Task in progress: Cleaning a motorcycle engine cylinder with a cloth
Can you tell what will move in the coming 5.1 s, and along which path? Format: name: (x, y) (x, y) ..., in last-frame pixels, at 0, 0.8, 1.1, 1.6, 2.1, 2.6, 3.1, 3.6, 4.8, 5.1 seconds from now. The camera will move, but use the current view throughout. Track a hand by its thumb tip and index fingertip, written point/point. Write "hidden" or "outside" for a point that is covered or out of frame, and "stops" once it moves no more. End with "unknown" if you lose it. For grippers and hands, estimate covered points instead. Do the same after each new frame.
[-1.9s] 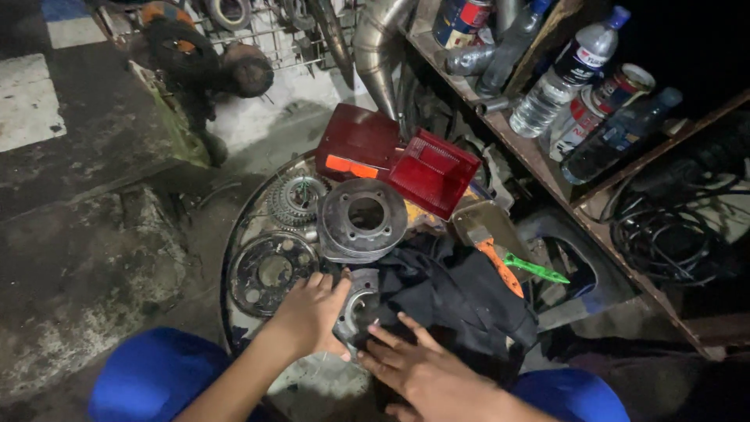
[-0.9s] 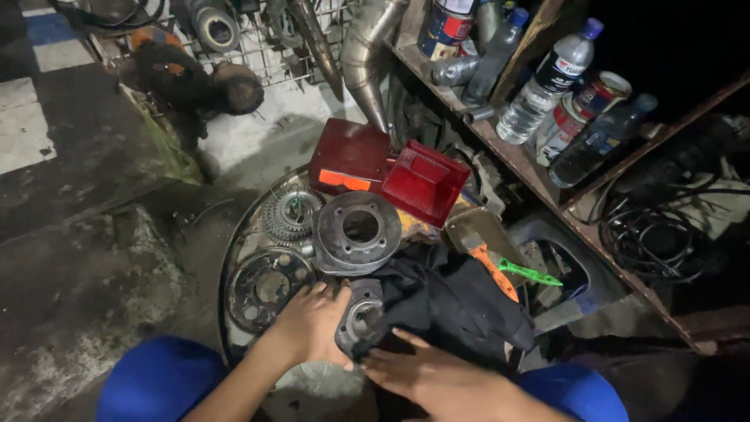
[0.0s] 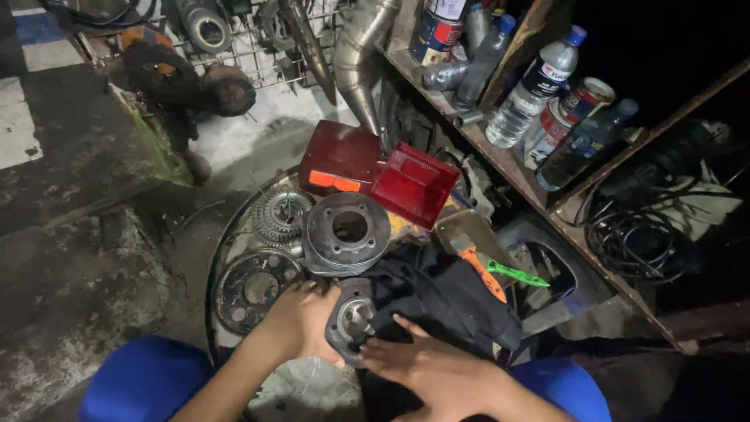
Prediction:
left hand: (335, 370)/(337, 284) (350, 368)/(331, 295) (351, 368)/(331, 299) (353, 365)/(332, 290) stops
right hand: outside/(360, 364) (380, 356)/(383, 298) (382, 385)/(380, 322) (377, 351)/(377, 297) (382, 346)/(381, 296) (378, 342)/(377, 293) (377, 345)/(375, 297) (376, 342)/(379, 292) (375, 355)/(370, 299) (376, 359)/(373, 305)

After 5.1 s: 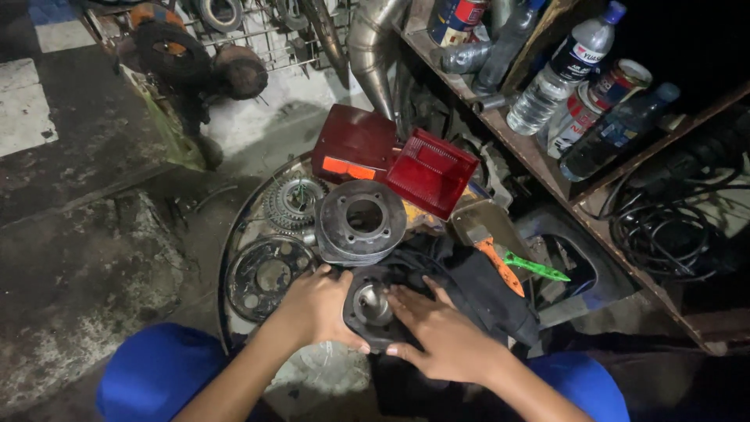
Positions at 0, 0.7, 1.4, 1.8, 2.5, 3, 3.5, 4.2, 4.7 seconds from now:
right hand: (389, 351)/(386, 296) (392, 357)/(384, 299) (389, 350)/(383, 300) (390, 376)/(382, 313) (393, 375)/(390, 304) (392, 363)/(385, 301) (383, 357)/(382, 300) (388, 357)/(383, 297) (389, 354)/(382, 298)

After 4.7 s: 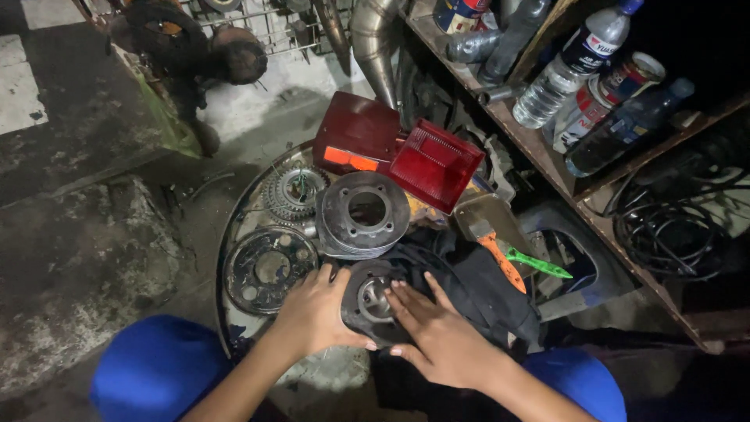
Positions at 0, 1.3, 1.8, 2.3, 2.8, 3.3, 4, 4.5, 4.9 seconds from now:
right hand: (391, 350)/(385, 294) (397, 339)/(390, 287) (398, 347)/(393, 287) (399, 350)/(393, 291) (396, 336)/(390, 280) (366, 340)/(361, 282) (408, 369)/(396, 323) (410, 333)/(399, 294) (380, 330)/(370, 288)

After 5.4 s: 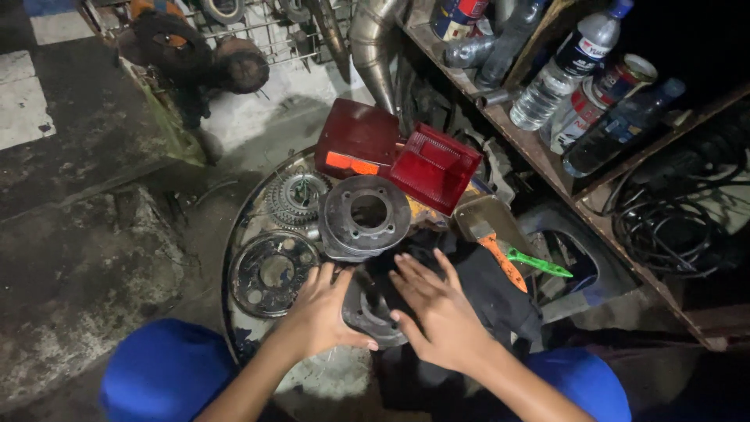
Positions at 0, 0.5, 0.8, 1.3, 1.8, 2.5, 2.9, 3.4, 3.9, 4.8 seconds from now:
black cloth: (469, 293) (458, 291) (453, 283) (452, 292) (452, 293) (461, 291) (465, 291) (458, 293) (455, 295) (464, 293)
left hand: (376, 350)/(357, 266) (376, 350)/(352, 269) (377, 350)/(353, 262) (377, 351)/(359, 270) (378, 349)/(360, 271) (378, 352)/(349, 274) (383, 351)/(352, 275) (390, 354)/(353, 285) (383, 356)/(352, 289) (389, 354)/(352, 275)
right hand: (395, 314)/(390, 275) (373, 329)/(367, 290) (407, 330)/(418, 288) (381, 326)/(379, 288) (376, 349)/(356, 313) (403, 360)/(408, 312) (394, 318)/(398, 288) (371, 345)/(363, 297) (386, 377)/(367, 341) (409, 331)/(407, 294)

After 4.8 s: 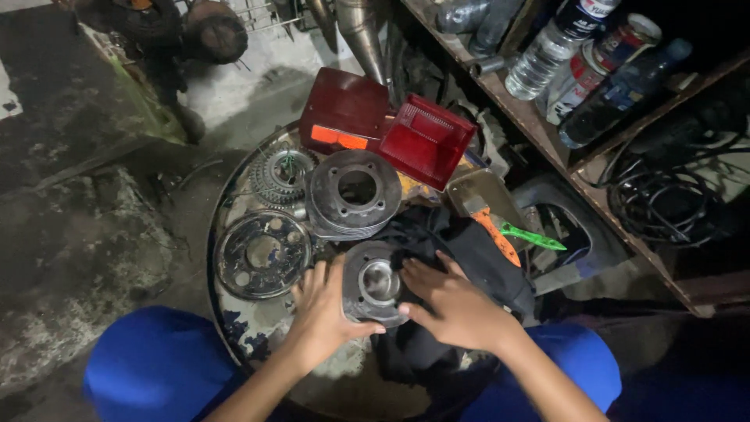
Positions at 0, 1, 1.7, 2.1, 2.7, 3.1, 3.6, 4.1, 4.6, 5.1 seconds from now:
grey metal cylinder head with domed chamber: (376, 282) (366, 280) (375, 284) (365, 289) (363, 278) (373, 284) (372, 283) (360, 284) (370, 282) (372, 283)
right hand: (401, 309)/(399, 271) (381, 361)/(365, 324) (404, 319)/(399, 270) (369, 323)/(361, 271) (378, 372)/(359, 323) (402, 360)/(396, 309) (385, 327)/(389, 259) (361, 342)/(350, 279) (395, 375)/(393, 304) (379, 324)/(386, 256)

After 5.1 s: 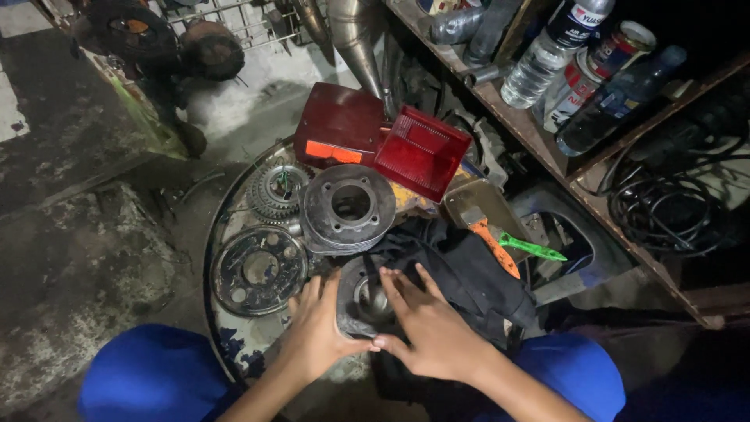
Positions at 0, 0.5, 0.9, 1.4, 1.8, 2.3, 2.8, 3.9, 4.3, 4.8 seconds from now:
black cloth: (456, 282) (447, 286) (450, 288) (456, 291) (451, 295) (442, 295) (451, 290) (454, 281) (458, 284) (439, 289)
left hand: (382, 348)/(341, 269) (371, 345)/(339, 271) (380, 350)/(337, 270) (379, 348)/(341, 270) (381, 349)/(338, 271) (376, 346)/(337, 272) (379, 347)/(338, 273) (379, 349)/(336, 271) (382, 350)/(336, 274) (367, 353)/(337, 276)
right hand: (374, 341)/(381, 271) (359, 383)/(346, 307) (393, 395)/(380, 313) (389, 359)/(395, 286) (366, 337)/(364, 275) (364, 389)/(350, 316) (390, 390)/(388, 319) (397, 356)/(400, 303) (369, 320)/(385, 276) (340, 360)/(343, 303)

